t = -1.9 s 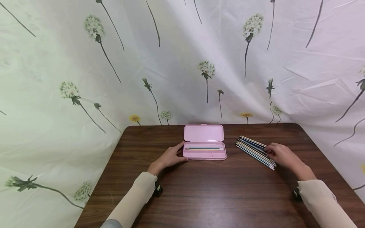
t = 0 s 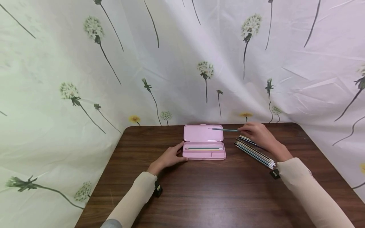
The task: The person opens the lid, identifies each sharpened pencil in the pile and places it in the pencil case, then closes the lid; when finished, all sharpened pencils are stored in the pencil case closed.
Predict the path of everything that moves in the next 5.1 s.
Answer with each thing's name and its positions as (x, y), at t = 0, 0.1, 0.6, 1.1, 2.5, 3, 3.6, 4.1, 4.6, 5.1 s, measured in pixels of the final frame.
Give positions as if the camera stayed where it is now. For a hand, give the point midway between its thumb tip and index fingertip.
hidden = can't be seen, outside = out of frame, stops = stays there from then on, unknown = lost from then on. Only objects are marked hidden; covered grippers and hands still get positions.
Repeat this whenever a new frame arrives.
teal pencil: (226, 130) (223, 129) (212, 131) (206, 134) (203, 147) stops
right hand: (232, 132) (230, 131) (219, 131) (212, 135) (206, 146) (207, 144) (231, 140) (252, 149) (258, 156) (260, 157)

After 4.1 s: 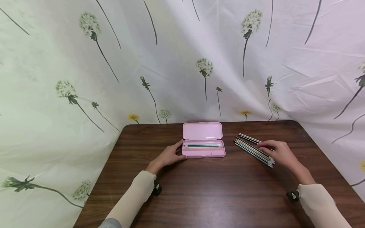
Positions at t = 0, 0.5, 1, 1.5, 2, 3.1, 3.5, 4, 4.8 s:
yellow pencil: hidden (254, 150) (254, 150) (255, 150) (256, 148) (234, 134) (220, 133) (207, 137) (202, 142)
right hand: (251, 147) (257, 154) (259, 155) (261, 158) (263, 155) (244, 135) (229, 133) (218, 135) (207, 140)

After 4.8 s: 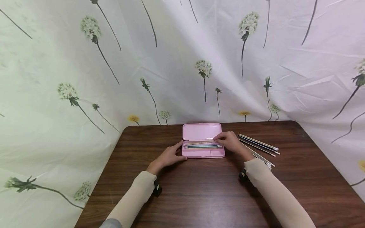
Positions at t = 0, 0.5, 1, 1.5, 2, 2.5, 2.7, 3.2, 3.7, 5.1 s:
silver-gray pencil: hidden hidden hidden hidden hidden (253, 151) (253, 151) (253, 151) (253, 150) (244, 141)
right hand: (207, 141) (206, 143) (207, 143) (215, 136) (241, 140) (256, 158) (257, 159) (257, 160) (257, 158) (252, 146)

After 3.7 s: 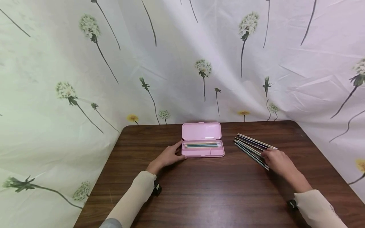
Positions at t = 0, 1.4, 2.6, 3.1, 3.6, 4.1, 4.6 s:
silver-gray pencil: (252, 149) (243, 141) (204, 138) (201, 141) stops
right hand: (256, 157) (251, 145) (213, 137) (208, 140) (206, 143) (211, 138) (230, 138)

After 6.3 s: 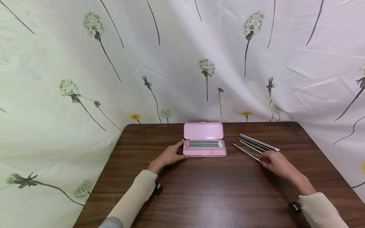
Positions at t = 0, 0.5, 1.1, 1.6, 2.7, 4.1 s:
light blue pencil: (250, 155) (240, 145) (224, 135) (212, 135) (203, 144) (204, 143)
right hand: (252, 161) (246, 150) (230, 139) (217, 137) (206, 144) (198, 124)

